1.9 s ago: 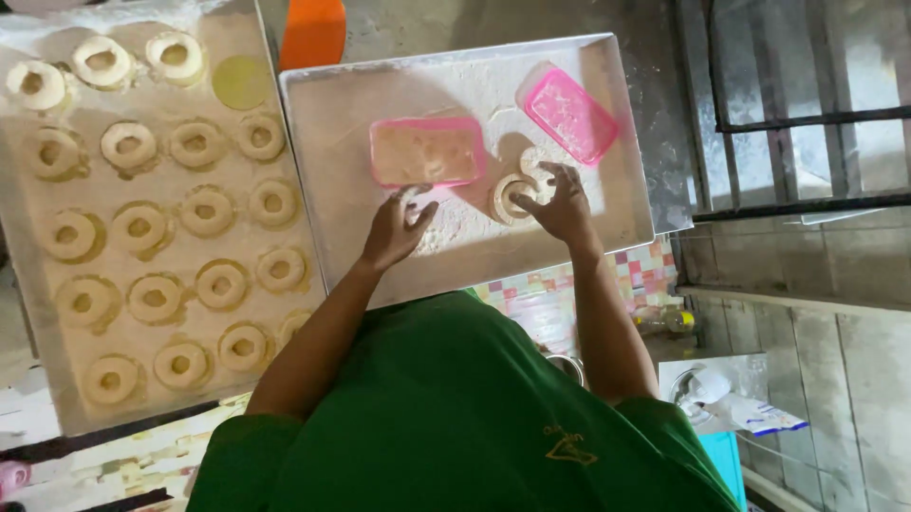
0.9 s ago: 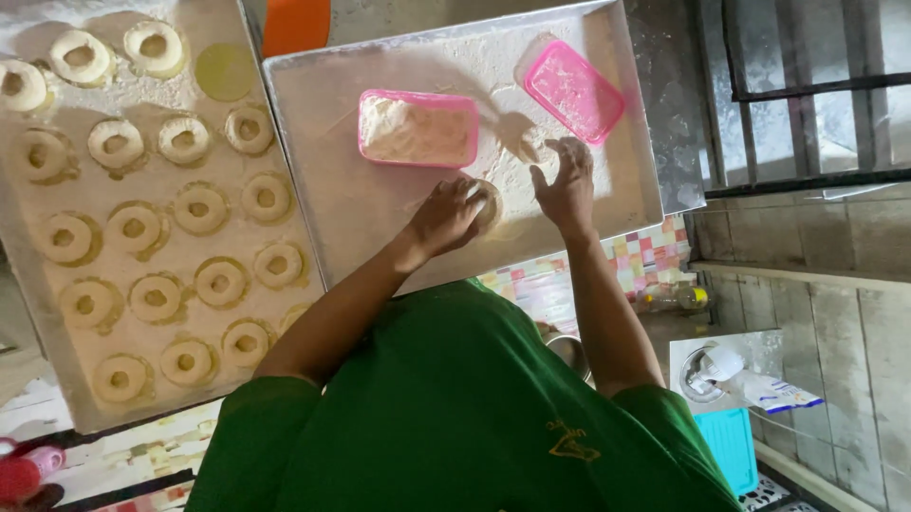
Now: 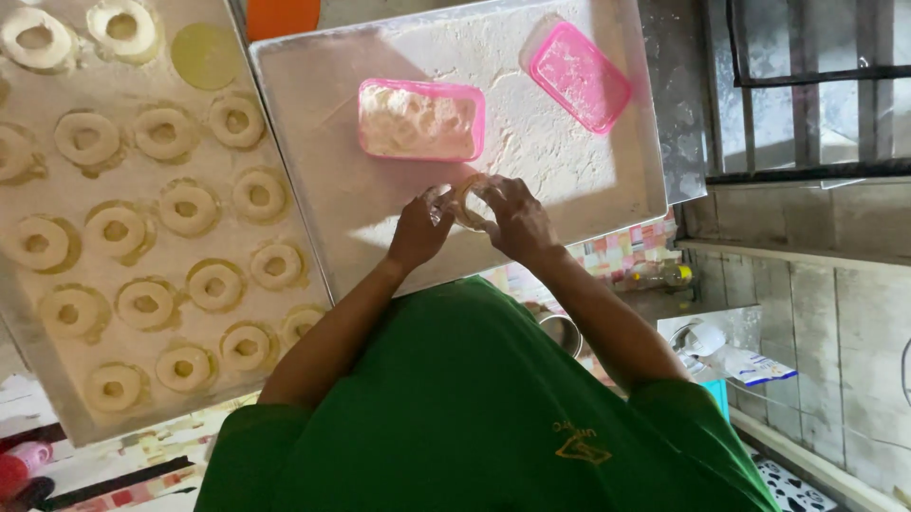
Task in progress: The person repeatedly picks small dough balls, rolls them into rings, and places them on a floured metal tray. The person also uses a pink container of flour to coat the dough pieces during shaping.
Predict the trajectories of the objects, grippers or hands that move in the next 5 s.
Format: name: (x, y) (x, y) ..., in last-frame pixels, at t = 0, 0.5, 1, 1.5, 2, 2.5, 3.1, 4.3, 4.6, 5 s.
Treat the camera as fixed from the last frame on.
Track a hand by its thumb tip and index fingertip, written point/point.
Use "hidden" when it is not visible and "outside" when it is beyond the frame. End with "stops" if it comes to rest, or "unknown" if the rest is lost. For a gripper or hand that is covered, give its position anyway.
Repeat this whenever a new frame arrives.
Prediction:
dough piece: hidden hidden (480, 203) hidden hidden hidden hidden (492, 201) (470, 200) (441, 199)
round cream dough mold: (474, 203) (473, 208) (480, 204) (484, 202) (480, 211) (478, 217) (481, 212) (490, 203) (502, 196) (515, 186)
round floury mold press lid: (480, 199) (479, 202) (520, 187) (494, 200) (483, 196) (482, 198) (487, 196) (538, 132) stops
left hand: (460, 207)/(446, 193) (458, 208)/(449, 198) (458, 206)/(452, 192) (463, 204)/(452, 192) (470, 194)/(449, 207) (467, 199)/(449, 210) (469, 197)/(453, 208) (503, 235)/(486, 160) (473, 195)/(468, 178) (439, 203)/(457, 189)
right hand: (483, 227)/(476, 191) (485, 232)/(477, 201) (511, 208)/(531, 169) (489, 223)/(487, 186) (500, 206)/(502, 193) (504, 210)/(502, 197) (496, 200)/(504, 192) (527, 190)/(532, 183) (480, 205)/(503, 164) (503, 198)/(535, 172)

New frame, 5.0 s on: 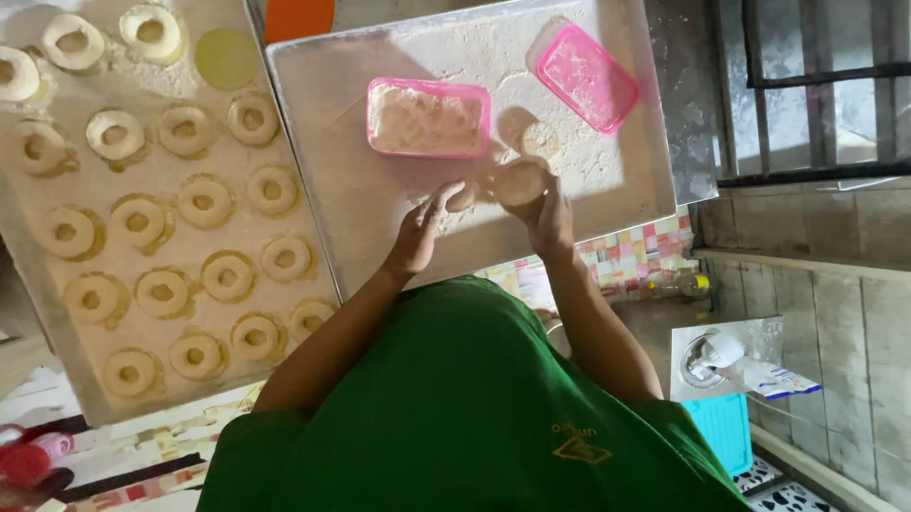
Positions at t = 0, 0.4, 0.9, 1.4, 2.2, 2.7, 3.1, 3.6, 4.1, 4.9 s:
dough piece: (458, 196) (458, 196) (458, 196) (442, 194) (443, 212) (457, 211) (456, 200) (454, 212) (461, 210) (469, 189)
round cream dough mold: (520, 185) (517, 166) (527, 166) stops
left hand: (442, 198)/(461, 185) (405, 211)/(411, 198) (405, 217)/(406, 205) (406, 214)/(403, 207) (441, 224)/(426, 176) (431, 204)/(438, 172) (431, 210)/(435, 156) (434, 227)/(438, 149) (434, 230)/(444, 157) (436, 242)/(458, 137)
right hand: (506, 195)/(537, 169) (526, 184)/(524, 168) (462, 211)/(445, 173) (452, 222)/(427, 186) (436, 228)/(458, 173) (462, 209)/(488, 152) (463, 194)/(500, 136) (454, 206)/(481, 140) (461, 210)/(485, 147) (478, 160)/(525, 100)

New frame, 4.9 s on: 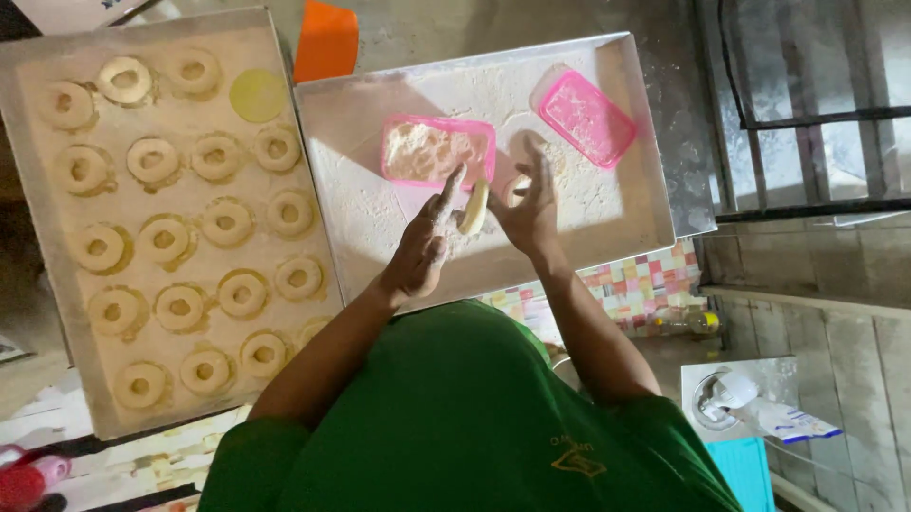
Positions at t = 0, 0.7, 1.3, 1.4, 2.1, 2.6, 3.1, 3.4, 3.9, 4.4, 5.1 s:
dough piece: (475, 208) (472, 246) (479, 234) (473, 234) (488, 235) (483, 242) (489, 235) (464, 225) (411, 155) (415, 175) (421, 148)
pink flour container: (437, 152) (437, 152) (437, 152) (437, 152) (437, 152) (437, 152) (437, 152) (437, 152) (430, 152) (432, 172) (419, 182)
left hand: (445, 244)/(466, 157) (433, 188)/(437, 164) (434, 193)/(470, 179) (446, 204)/(474, 187) (450, 210)/(478, 190) (461, 224)/(476, 187) (452, 231)/(475, 188) (423, 216)/(444, 176) (382, 153)/(368, 141) (390, 200)/(373, 185) (405, 150)/(422, 134)
right hand: (484, 186)/(527, 133) (470, 250)/(484, 180) (517, 206)/(499, 187) (512, 199)/(485, 185) (543, 188)/(507, 182) (515, 202)/(494, 203) (538, 184)/(507, 199) (496, 179)/(473, 181) (434, 176)/(456, 153) (423, 186)/(431, 166) (410, 177)/(413, 155)

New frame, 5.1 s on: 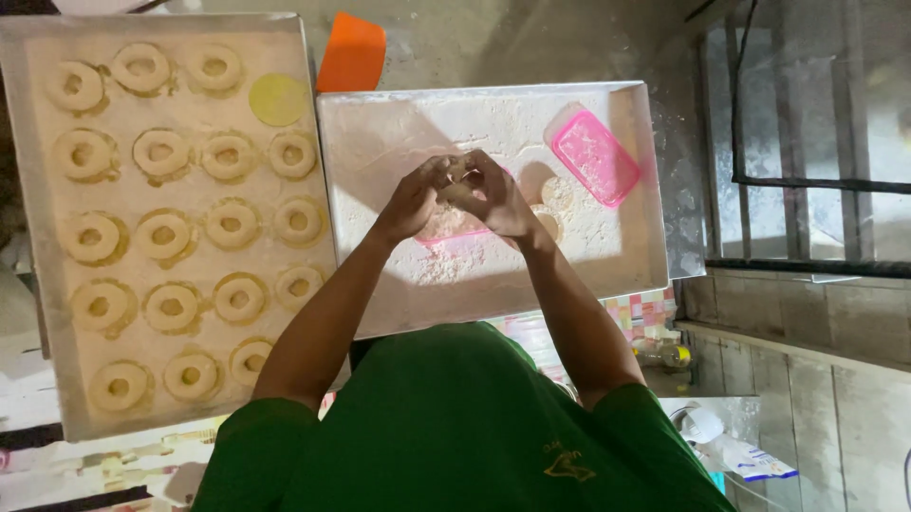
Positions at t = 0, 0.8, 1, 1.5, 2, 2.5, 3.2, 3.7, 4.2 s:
dough piece: (461, 171) (475, 194) (462, 201) (471, 197) (471, 202) (474, 206) (474, 206) (481, 198) (464, 212)
left hand: (444, 170)/(461, 156) (438, 162)/(451, 143) (453, 172)/(458, 150) (435, 162)/(456, 136) (450, 172)/(467, 155) (446, 165)/(472, 139) (454, 174)/(474, 150) (423, 171)/(460, 156) (456, 177)/(475, 151)
right hand: (445, 197)/(451, 176) (520, 157)/(497, 154) (495, 164)/(472, 157) (510, 162)/(481, 163) (517, 156)/(487, 154) (489, 184)/(502, 160) (510, 166)/(482, 172) (507, 172)/(521, 145) (491, 164)/(463, 163)

